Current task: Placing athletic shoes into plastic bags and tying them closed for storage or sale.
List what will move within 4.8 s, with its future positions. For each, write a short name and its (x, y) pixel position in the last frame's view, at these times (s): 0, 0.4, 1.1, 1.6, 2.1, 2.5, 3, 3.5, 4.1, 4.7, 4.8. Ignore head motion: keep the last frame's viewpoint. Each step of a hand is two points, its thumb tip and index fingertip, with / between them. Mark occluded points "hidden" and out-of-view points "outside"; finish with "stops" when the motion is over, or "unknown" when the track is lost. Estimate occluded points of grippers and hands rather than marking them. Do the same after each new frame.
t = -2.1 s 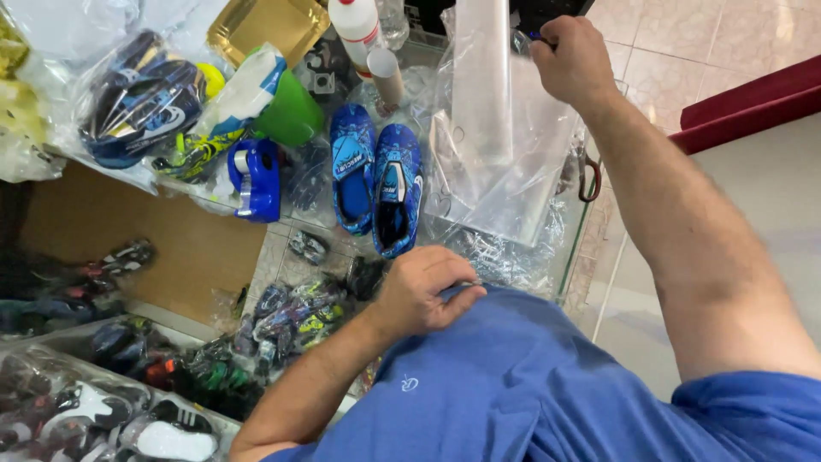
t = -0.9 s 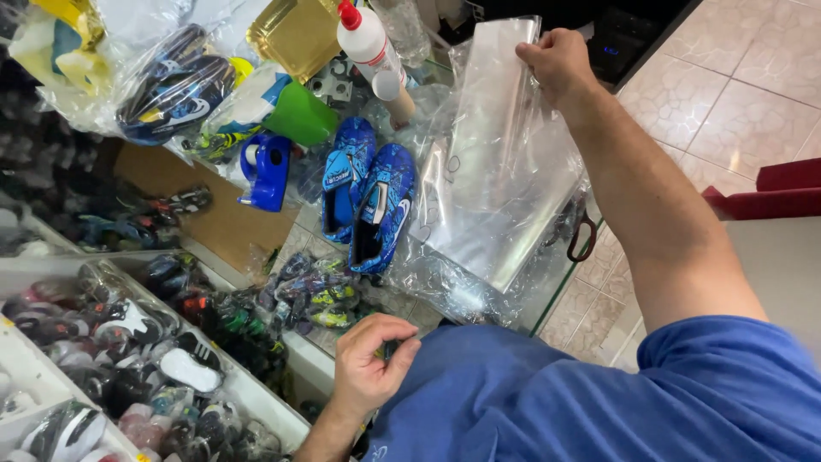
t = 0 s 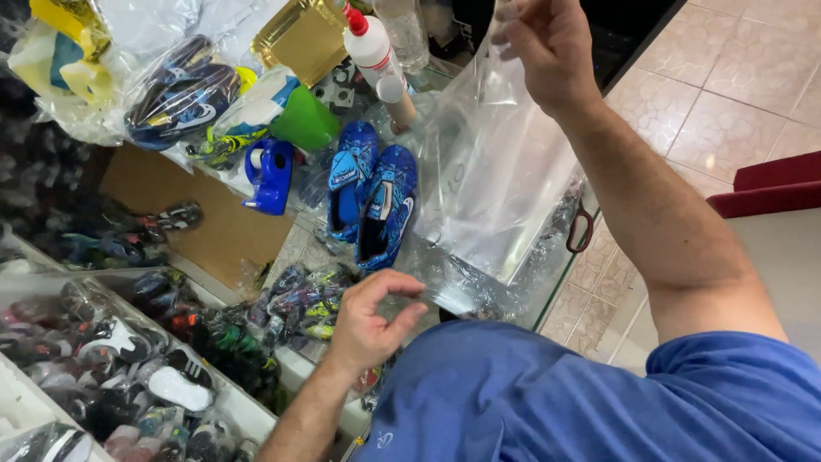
clear plastic bag: (488, 135) (491, 139) (457, 120) (477, 100) (393, 260) (372, 309) (370, 327) (388, 297) (354, 285) (410, 284) (406, 275)
left hand: (425, 305)/(421, 290) (438, 239)/(431, 221) (465, 180)/(428, 87) (470, 158)/(457, 124) (384, 302)/(359, 293) (299, 340)/(280, 338) (310, 324)/(286, 322) (296, 285)/(303, 271) (375, 369)/(376, 332) (375, 283)/(375, 288) (357, 273)/(365, 278)
right hand: (513, 23)/(520, 16) (521, 41)/(568, 32) (453, 143)/(452, 147) (482, 128)/(467, 125) (456, 334)/(445, 275) (476, 327)/(475, 329) (451, 356)/(461, 348) (483, 277)/(488, 287) (371, 350)/(377, 342) (404, 301)/(444, 318) (431, 283)/(467, 309)

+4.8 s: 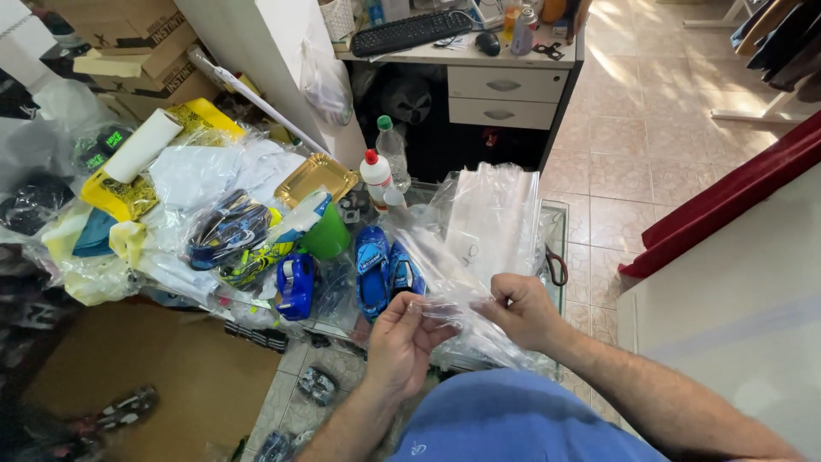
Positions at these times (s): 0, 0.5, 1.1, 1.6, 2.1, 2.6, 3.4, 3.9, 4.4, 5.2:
clear plastic bag: (455, 295) (436, 265) (470, 277) (479, 283) (523, 260) (544, 287) (518, 254) (495, 273) (482, 261) (494, 283)
left hand: (417, 302)/(424, 306) (396, 294)/(395, 305) (450, 299)/(455, 293) (466, 310)/(475, 305) (500, 326)/(509, 316) (522, 366)/(538, 353) (551, 339)/(562, 333) (532, 357)/(534, 343) (519, 390)/(493, 345) (492, 361)/(477, 323)
right hand: (475, 300)/(510, 309) (528, 236)/(545, 258) (462, 385)/(468, 393) (468, 381)/(457, 369) (528, 270)/(498, 244) (565, 277)/(545, 280) (476, 225)/(506, 187) (452, 261)/(475, 209) (451, 258)/(463, 225) (480, 344)/(469, 317)

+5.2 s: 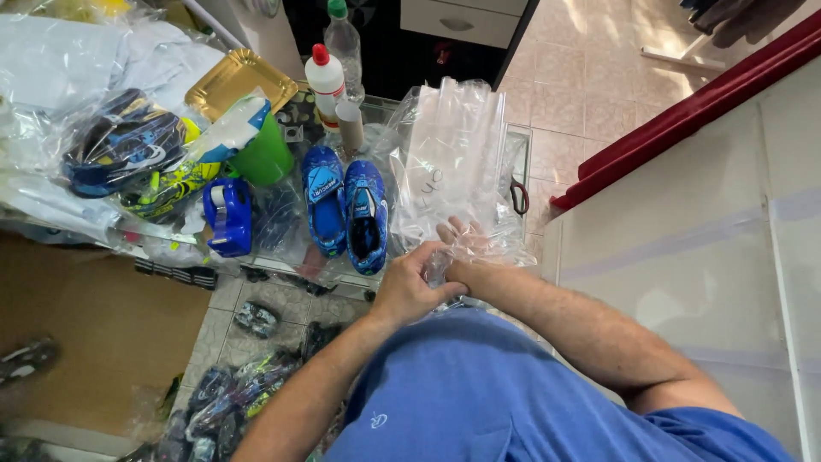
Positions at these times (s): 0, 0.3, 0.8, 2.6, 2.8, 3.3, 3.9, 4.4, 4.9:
pair of blue soccer cleats: (346, 208) (346, 208) (346, 208) (505, 244) (479, 276) (450, 253) (514, 197) (424, 233) (426, 214)
clear plastic bag: (462, 212) (462, 239) (475, 269) (352, 194) (353, 203) (338, 177) (331, 114) (344, 162) (350, 80)
left hand: (468, 291)/(450, 253) (429, 253)/(429, 255) (463, 317)/(468, 304) (399, 254)/(394, 244) (373, 240)/(376, 235) (451, 263)/(446, 220) (407, 242)/(411, 209) (353, 186)/(356, 151) (441, 203)/(440, 148)
right hand: (440, 273)/(428, 247) (449, 301)/(448, 297) (372, 281)/(362, 256) (609, 268)/(593, 254) (556, 294)/(555, 279) (491, 294)/(501, 283) (574, 234)/(546, 193) (476, 280)/(487, 269) (460, 259)/(471, 261)

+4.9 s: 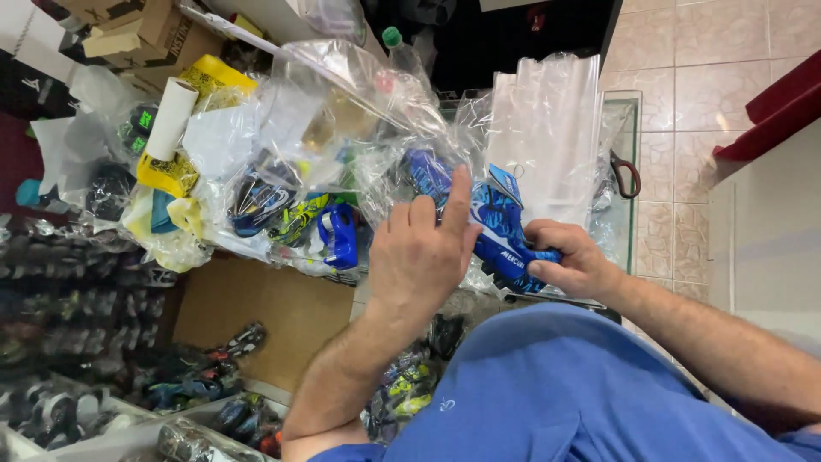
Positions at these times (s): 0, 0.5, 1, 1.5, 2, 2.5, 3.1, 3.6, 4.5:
pair of blue soccer cleats: (488, 221) (486, 198) (454, 197) (473, 216) (481, 217) (501, 193) (520, 223) (515, 205) (533, 192)
clear plastic bag: (366, 128) (372, 83) (351, 129) (392, 144) (409, 158) (449, 165) (478, 197) (472, 174) (509, 168)
left hand: (476, 220)/(462, 167) (382, 220)/(346, 204) (478, 269)/(462, 257) (423, 254)/(357, 206) (449, 228)/(444, 219) (487, 262)/(463, 248) (449, 216)/(452, 214) (529, 302)/(529, 294) (480, 228)/(478, 219)
right hand: (526, 265)/(543, 265) (556, 251)/(561, 253) (505, 270)/(528, 258) (513, 288)/(549, 275) (512, 277)/(544, 272) (530, 266)/(560, 263) (529, 281)/(557, 276) (540, 282)/(561, 269) (558, 284)/(560, 284)

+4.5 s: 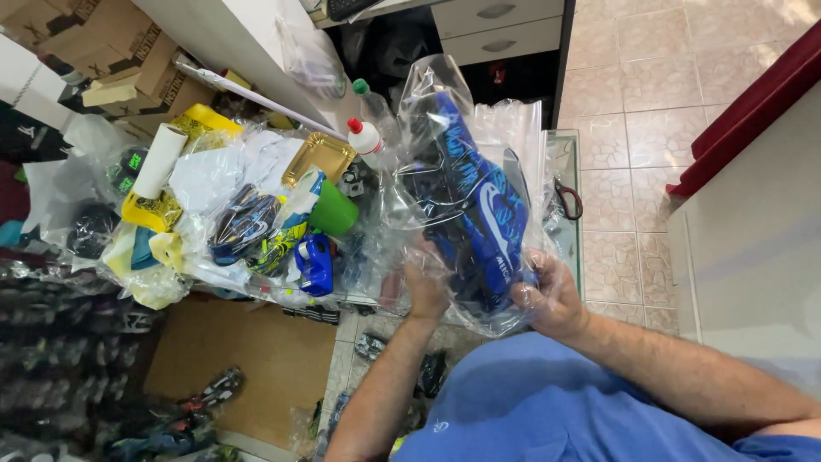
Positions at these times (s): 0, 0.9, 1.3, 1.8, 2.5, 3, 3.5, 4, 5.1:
pair of blue soccer cleats: (471, 205) (471, 202) (464, 203) (461, 205) (468, 206) (466, 211) (466, 211) (466, 211) (465, 243)
clear plastic bag: (462, 193) (477, 217) (461, 221) (454, 227) (463, 229) (465, 235) (469, 233) (478, 240) (466, 241)
left hand: (444, 250)/(443, 242) (475, 285)/(453, 264) (457, 285)/(463, 278) (443, 284)/(444, 284) (458, 285)/(459, 285) (443, 287)/(447, 280) (468, 296)/(462, 285) (464, 306)/(464, 294) (389, 287)/(371, 293)
right hand: (501, 286)/(504, 288) (476, 246)/(497, 237) (454, 241)/(485, 242) (477, 272)/(469, 230) (488, 257)/(471, 246) (505, 328)/(495, 299) (549, 284)/(543, 247) (561, 262)/(569, 251) (557, 191)/(562, 220)

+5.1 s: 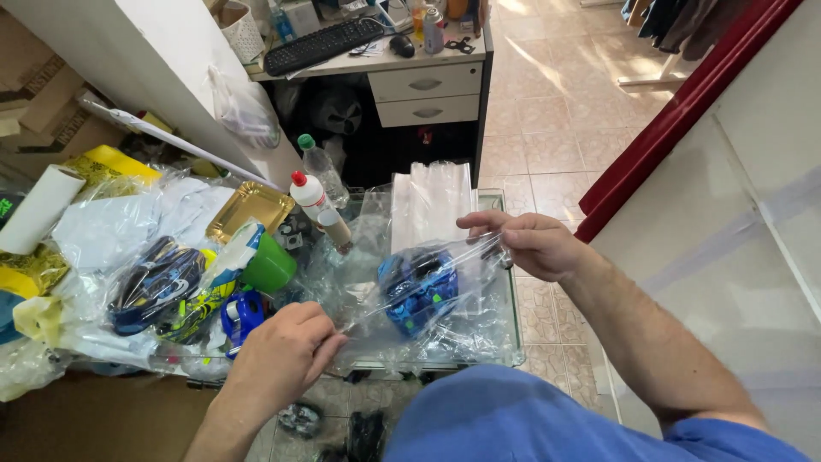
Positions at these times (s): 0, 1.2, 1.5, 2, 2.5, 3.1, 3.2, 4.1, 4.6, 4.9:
pair of blue soccer cleats: (419, 287) (423, 317) (423, 321) (424, 317) (415, 325) (385, 359) (350, 334) (377, 330) (376, 332) (372, 334)
clear plastic bag: (423, 285) (425, 312) (424, 318) (426, 323) (418, 330) (388, 353) (379, 341) (382, 334) (380, 336) (375, 336)
left hand: (343, 337)/(323, 345) (338, 332)/(352, 348) (341, 334)/(350, 329) (368, 365)/(361, 365) (361, 387)/(360, 415) (341, 337)/(361, 355) (384, 340)/(404, 351) (425, 390)/(387, 393) (395, 347)/(378, 376) (397, 372)/(393, 377)
right hand: (504, 237)/(509, 263) (494, 279)/(489, 274) (489, 303)/(498, 306) (499, 339)/(510, 354) (493, 325)/(509, 353) (434, 385)/(441, 408) (415, 419)/(434, 431) (406, 367)/(416, 359) (392, 343)/(401, 341) (390, 329)/(392, 337)

